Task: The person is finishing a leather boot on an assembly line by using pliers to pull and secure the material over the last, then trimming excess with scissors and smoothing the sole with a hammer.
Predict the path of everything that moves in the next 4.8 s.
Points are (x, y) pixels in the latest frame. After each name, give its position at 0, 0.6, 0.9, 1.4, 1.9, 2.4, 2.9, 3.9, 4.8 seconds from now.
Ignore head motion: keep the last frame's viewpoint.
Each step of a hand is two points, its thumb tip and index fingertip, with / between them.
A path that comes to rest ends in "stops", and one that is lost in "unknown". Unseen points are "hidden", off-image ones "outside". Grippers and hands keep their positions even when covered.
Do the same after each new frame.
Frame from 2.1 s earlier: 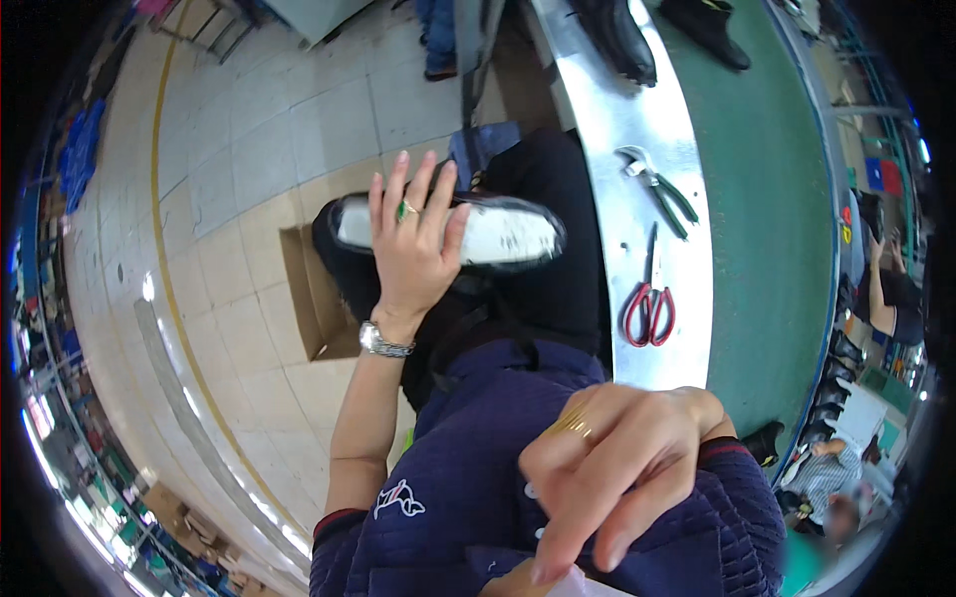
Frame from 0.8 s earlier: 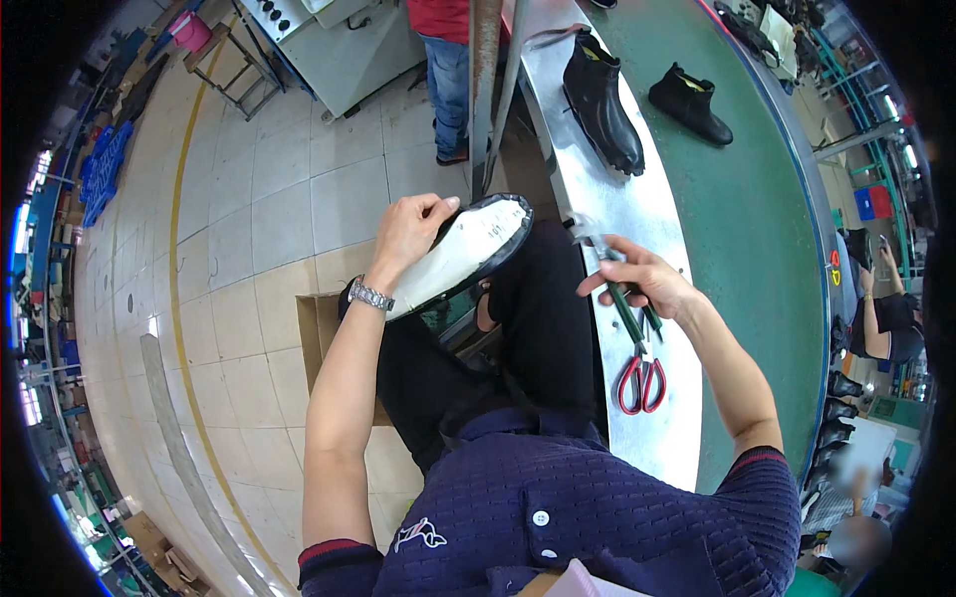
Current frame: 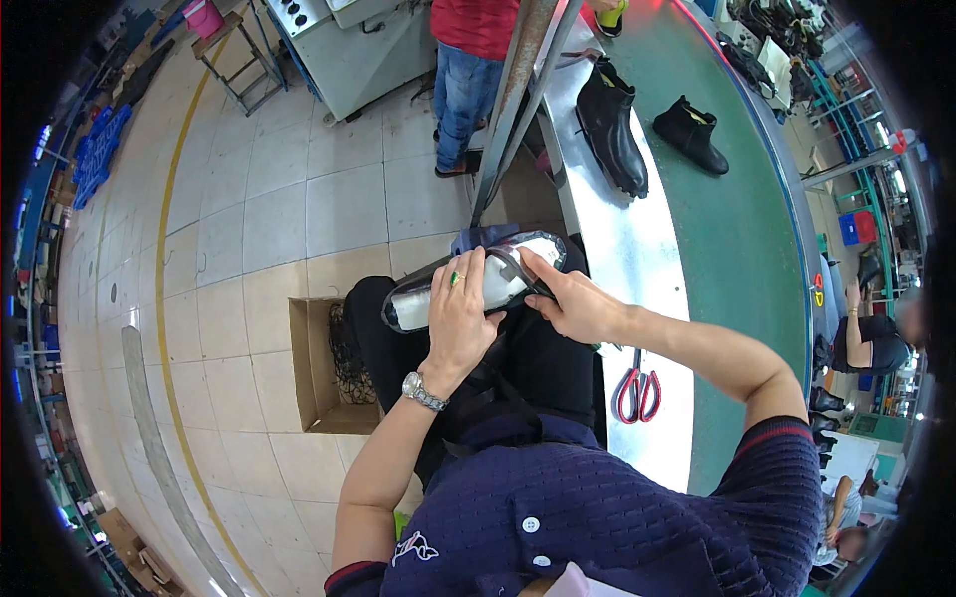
black leather boot with white insole: (475, 284) (472, 277) (465, 276) (466, 276) (473, 270) (471, 270) (467, 268) (451, 296) (441, 359)
green-handled lasting pliers: (530, 279) (536, 266) (515, 246) (519, 242) (490, 255) (489, 262) (459, 256) (459, 268) (409, 393)
left hand: (493, 311)/(476, 244) (496, 308)/(481, 256) (497, 302)/(481, 255) (497, 295)/(479, 249) (501, 292)/(479, 253) (469, 303)/(449, 250) (464, 298)/(452, 262) (425, 329)/(412, 277) (431, 395)/(413, 373)
right hand: (532, 299)/(519, 244) (554, 282)/(521, 231) (530, 261)/(514, 201) (530, 254)/(519, 200) (518, 264)/(497, 209) (517, 274)/(487, 218) (491, 274)/(470, 208) (488, 277)/(467, 223) (476, 393)/(427, 363)

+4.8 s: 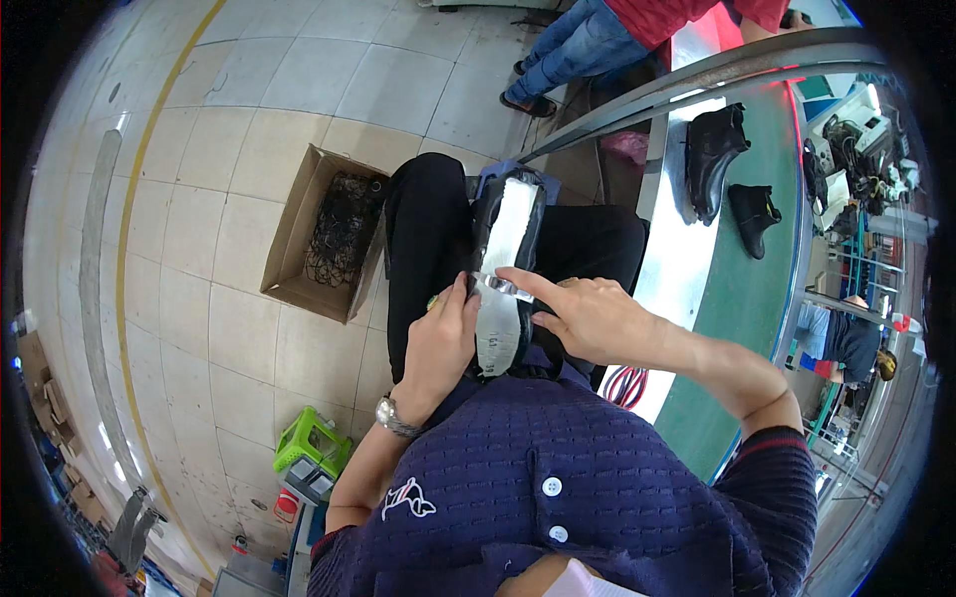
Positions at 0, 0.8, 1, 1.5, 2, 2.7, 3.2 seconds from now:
black leather boot with white insole: (505, 272) (501, 282) (502, 281) (500, 280) (498, 270) (452, 260) (570, 223)
green-handled lasting pliers: (523, 294) (509, 217) (511, 245) (507, 275) (490, 320) (654, 264) (664, 307)
left hand: (478, 305)/(463, 273) (501, 257)/(475, 219) (508, 271)/(478, 219) (475, 291)/(471, 261) (485, 318)/(461, 265) (527, 329)/(490, 224) (621, 302)/(656, 193)
right hand: (540, 321)/(504, 270) (543, 248)/(497, 202) (546, 259)/(491, 215) (534, 299)/(495, 247) (530, 323)/(481, 283) (633, 284)/(654, 245) (647, 327)/(665, 300)

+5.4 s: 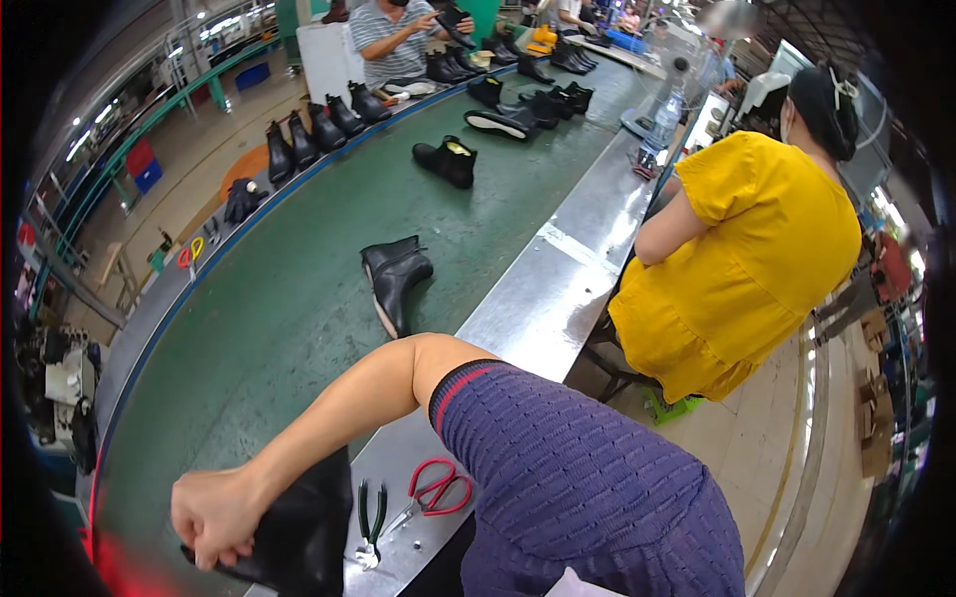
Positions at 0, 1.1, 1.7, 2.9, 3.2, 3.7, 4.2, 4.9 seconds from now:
black leather boot with white insole: (296, 530) outside outside (539, 596) (535, 583) (541, 593) outside (529, 593)
green-handled lasting pliers: (370, 527) (370, 527) (370, 527) (526, 579) (529, 572) (533, 579) (530, 592) (523, 589)
right hand: (210, 553)/(217, 544) outside (540, 584)/outside (536, 593)/(538, 559) (549, 585)/(535, 548) (553, 591)/(535, 561) outside/(536, 572) outside/(527, 569)

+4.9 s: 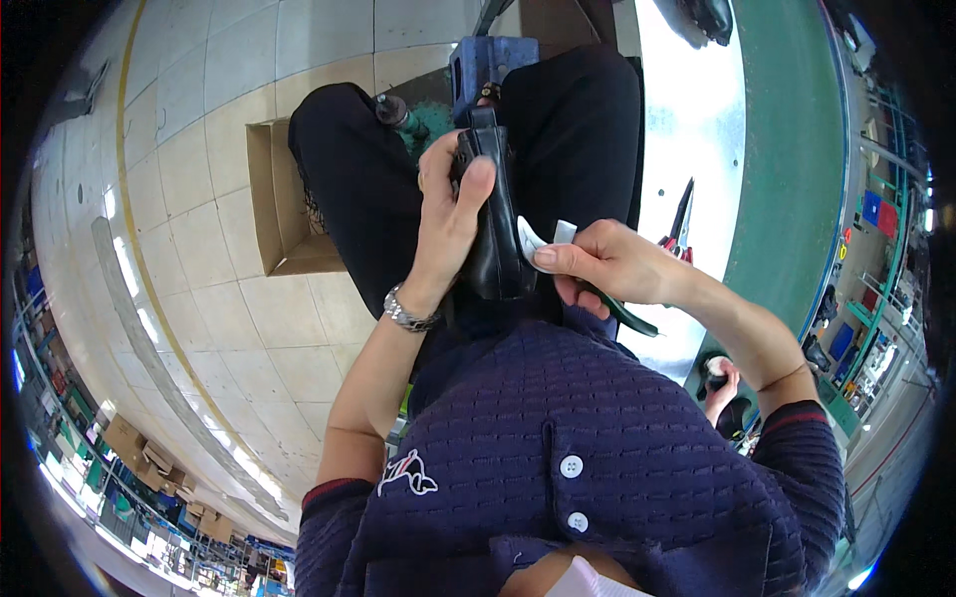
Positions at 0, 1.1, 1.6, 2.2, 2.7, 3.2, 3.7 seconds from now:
black leather boot with white insole: (493, 213) (428, 192) (435, 179) (435, 187) (438, 190) (440, 190) (424, 182)
green-handled lasting pliers: (577, 273) (563, 143) (435, 90) (438, 109) (380, 56) (365, 27) (705, 125)
left hand: (489, 171)/(473, 152) (374, 108)/(405, 113) (372, 81)/(386, 54) (373, 82)/(385, 56) (375, 81)/(381, 52) (379, 100)/(378, 63) (425, 207)/(361, 162)
right hand: (535, 246)/(584, 301) (574, 187)/(557, 104) (452, 110)/(454, 68) (486, 163)/(459, 79) (443, 102)/(401, 11) (434, 103)/(373, 8) (683, 119)/(713, 110)

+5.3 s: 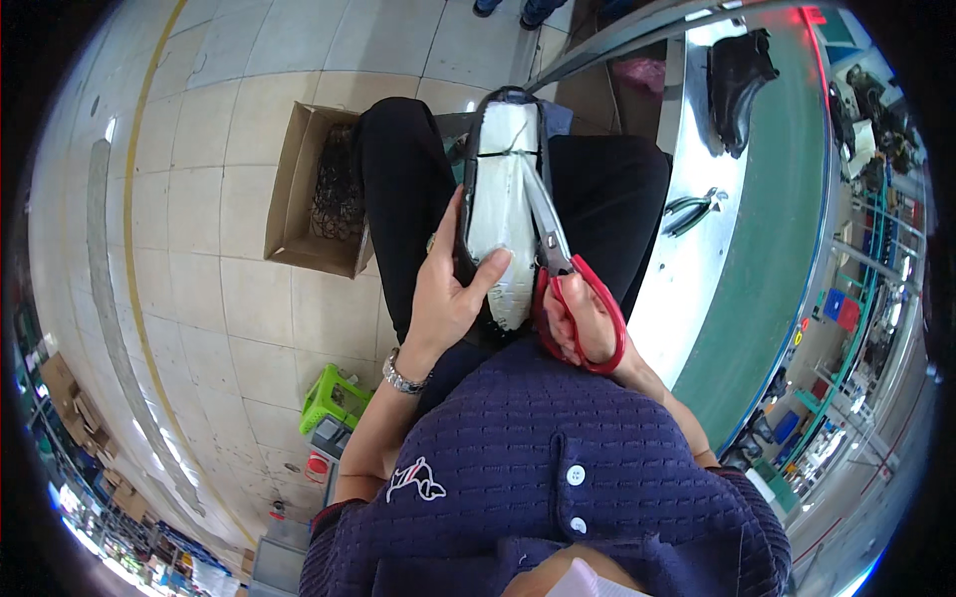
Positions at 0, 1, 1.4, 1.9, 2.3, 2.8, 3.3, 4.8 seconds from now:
black leather boot with white insole: (505, 212) (451, 211) (517, 201) (556, 124) (565, 135) (559, 143) (562, 137) (580, 136)
green-handled lasting pliers: (693, 209) (693, 209) (697, 217) (712, 208) (686, 172) (663, 161) (682, 126) (648, 177)
red-handled scissors: (562, 269) (695, 318) stops
short black string: (508, 151) (264, 117) hidden hidden hidden hidden hidden hidden
left hand: (504, 252)/(463, 192) (202, 156)/(170, 137) (579, 223)/(589, 171) (609, 85)/(585, 81) (583, 164)/(595, 74) (577, 176)/(607, 107) (587, 171)/(608, 114) (565, 102)/(572, 67)
right hand: (578, 268)/(560, 316) (679, 223)/(699, 230) (683, 213)/(691, 212) (684, 213)/(689, 172) (652, 181)/(643, 123) (634, 196)/(648, 136) (657, 156)/(669, 100) (619, 191)/(597, 146)

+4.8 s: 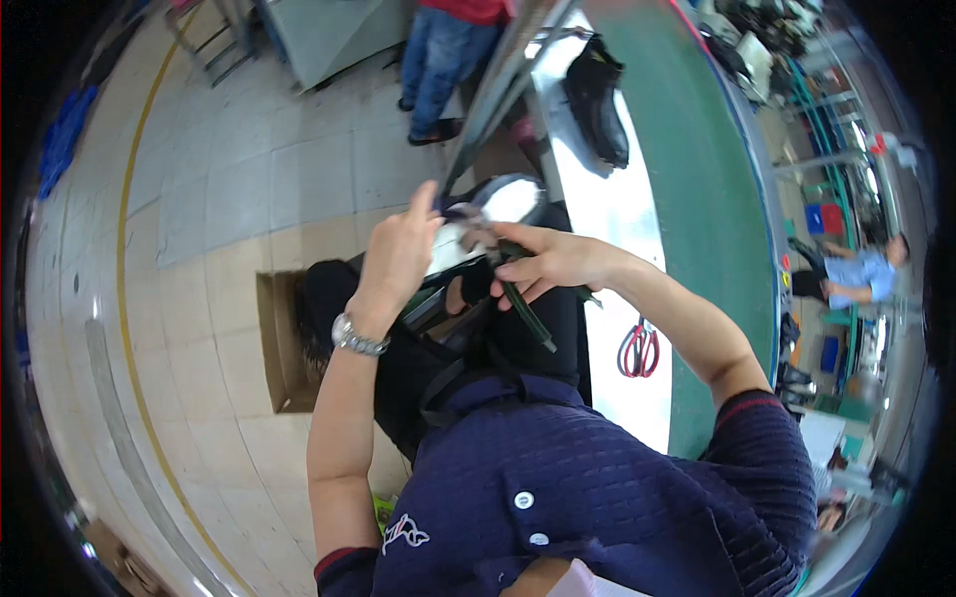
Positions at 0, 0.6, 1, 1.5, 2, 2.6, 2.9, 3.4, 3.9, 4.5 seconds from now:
black leather boot with white insole: (471, 236) (453, 227) (469, 226) (458, 234) (445, 297) (392, 327) (388, 324) (383, 342) (432, 330) (435, 326)
green-handled lasting pliers: (505, 261) (461, 198) (464, 223) (440, 236) (473, 243) (454, 344) (381, 357) (411, 366) (430, 286) (388, 283)
left hand: (434, 224)/(429, 190) (438, 274)/(425, 225) (448, 270)/(431, 227) (420, 288)/(398, 235) (425, 335)/(367, 289) (368, 362)/(374, 369) (381, 361)/(373, 358) (357, 337)/(381, 322) (397, 327)/(396, 299) (406, 313)/(387, 291)
right hand: (498, 278)/(476, 245) (483, 258)/(468, 191) (485, 261)/(462, 197) (458, 260)/(439, 201) (489, 283)/(470, 241) (461, 363)/(424, 315) (438, 366)/(398, 349) (454, 373)/(408, 354) (472, 280)/(399, 274) (436, 282)/(370, 259)

